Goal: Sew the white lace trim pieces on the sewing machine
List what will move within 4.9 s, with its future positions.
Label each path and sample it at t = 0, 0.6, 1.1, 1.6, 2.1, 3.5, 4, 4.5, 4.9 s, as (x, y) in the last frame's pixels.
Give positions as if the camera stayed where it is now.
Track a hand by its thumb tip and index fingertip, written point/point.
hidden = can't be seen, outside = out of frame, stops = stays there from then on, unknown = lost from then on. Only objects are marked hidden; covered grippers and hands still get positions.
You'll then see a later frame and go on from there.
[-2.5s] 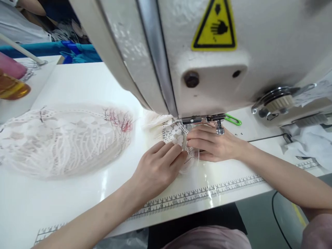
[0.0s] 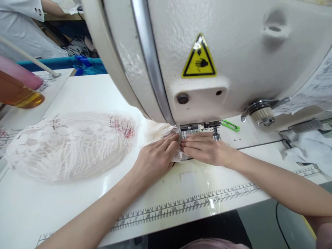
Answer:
white lace piece: (167, 135) (166, 136) (165, 135) (164, 131) (165, 130) (161, 129) stops
left hand: (165, 152)/(178, 148) (176, 151)/(182, 139) (181, 153)/(185, 137) (181, 151)/(185, 136) (179, 150)/(183, 144) (178, 149)/(183, 136) (181, 147)/(184, 135) (183, 147)/(185, 137) (179, 147)/(182, 142)
right hand: (189, 149)/(182, 151) (190, 146)/(184, 146) (192, 142)/(189, 142) (195, 137)/(191, 140) (199, 137)/(188, 139) (192, 143)/(185, 147) (196, 138)/(189, 140) (196, 135)/(190, 140) (198, 138)/(189, 141)

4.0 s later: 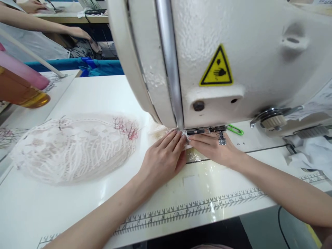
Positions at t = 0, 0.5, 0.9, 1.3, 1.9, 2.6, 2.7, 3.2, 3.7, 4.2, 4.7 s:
left hand: (185, 150)/(187, 137) (186, 150)/(189, 140) (182, 150)/(186, 145) (180, 148)/(184, 141) (180, 149)/(186, 139) (181, 152)/(188, 143) (181, 152)/(188, 143) (180, 150)/(186, 141) (182, 149)/(187, 138) stops
right hand: (200, 141)/(193, 143) (200, 138)/(194, 143) (201, 141)/(192, 143) (191, 148)/(187, 152) (191, 147)/(186, 148) (189, 156)/(188, 151) (189, 156)/(187, 151) (188, 155)/(186, 151) (189, 154)/(187, 147) (190, 151)/(191, 146) (192, 148)/(192, 141)

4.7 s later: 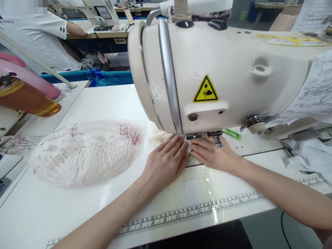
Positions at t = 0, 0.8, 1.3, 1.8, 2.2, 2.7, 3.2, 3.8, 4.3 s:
white lace piece: (162, 136) (162, 134) (163, 135) (161, 134) (161, 134) (162, 133) (157, 123) (151, 111) hidden
white lace piece: (86, 154) (86, 154) (86, 154) (86, 154) (86, 154) (86, 154) (86, 154) (150, 172) (187, 176)
left hand: (186, 155)/(190, 144) (188, 152)/(189, 141) (188, 154)/(189, 142) (186, 153)/(187, 140) (186, 151)/(187, 138) (186, 151)/(185, 137) unknown
right hand: (192, 151)/(192, 145) (193, 149)/(193, 141) (192, 152)/(192, 142) (190, 153)/(189, 140) (194, 149)/(191, 143) (197, 140)/(196, 141) (198, 144)/(197, 143) (198, 143)/(197, 143) (202, 151)/(194, 155)

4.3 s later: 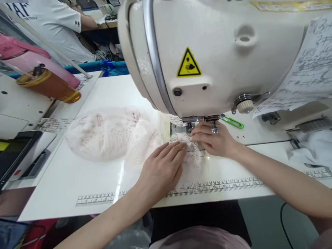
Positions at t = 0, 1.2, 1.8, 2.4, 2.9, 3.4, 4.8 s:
white lace piece: (184, 158) (180, 153) (179, 150) (179, 150) (178, 150) (179, 148) (181, 141)
sheer white mesh piece: (143, 142) (143, 142) (143, 142) (148, 134) (94, 126) (99, 130) (99, 130)
left hand: (183, 161)/(189, 150) (183, 140)/(188, 128) (183, 140)/(190, 127) (160, 144)/(152, 146) (45, 108)/(56, 118) (79, 129)/(80, 115) (177, 141)/(189, 134)
right hand: (200, 137)/(193, 140) (201, 134)/(192, 132) (197, 132)/(191, 132) (204, 133)/(193, 132) (205, 133)/(193, 133) (204, 133)/(193, 132) (198, 136)/(193, 141)

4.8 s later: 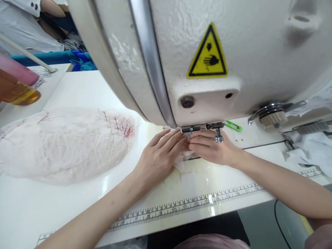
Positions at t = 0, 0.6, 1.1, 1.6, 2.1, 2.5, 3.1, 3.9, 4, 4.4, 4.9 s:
white lace piece: (179, 151) (177, 148) (178, 148) (179, 147) (176, 141) (173, 143) (173, 139) (177, 139) (177, 139) (180, 139) (180, 137)
left hand: (174, 150)/(187, 141) (172, 151)/(187, 138) (173, 150)/(187, 136) (178, 151)/(189, 136) (177, 154)/(189, 141) (166, 151)/(185, 141) (169, 150)/(183, 139) (178, 152)/(181, 136) (179, 152)/(181, 136) (180, 152)/(181, 136) (181, 151)/(184, 136)
right hand: (197, 143)/(192, 148) (195, 143)/(189, 146) (196, 139)/(193, 145) (196, 140)/(193, 145) (194, 143)/(193, 144) (192, 145)/(183, 148) (190, 145)/(183, 148) (190, 145)/(185, 147) (191, 145)/(186, 147) (196, 142)/(188, 144) (198, 139)/(188, 140)

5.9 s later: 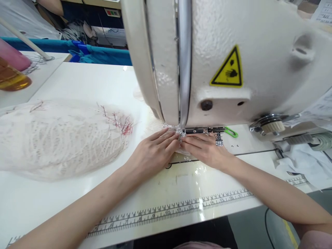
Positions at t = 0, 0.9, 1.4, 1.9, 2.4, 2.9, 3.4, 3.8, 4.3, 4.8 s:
left hand: (175, 147)/(179, 144) (178, 154)/(170, 158) (177, 153)/(170, 158) (178, 157)/(178, 154) (174, 157)/(184, 139) (175, 157)/(185, 139) (174, 155)/(184, 137) (175, 155)/(184, 137) (176, 157)/(186, 139) (178, 155)/(185, 146)

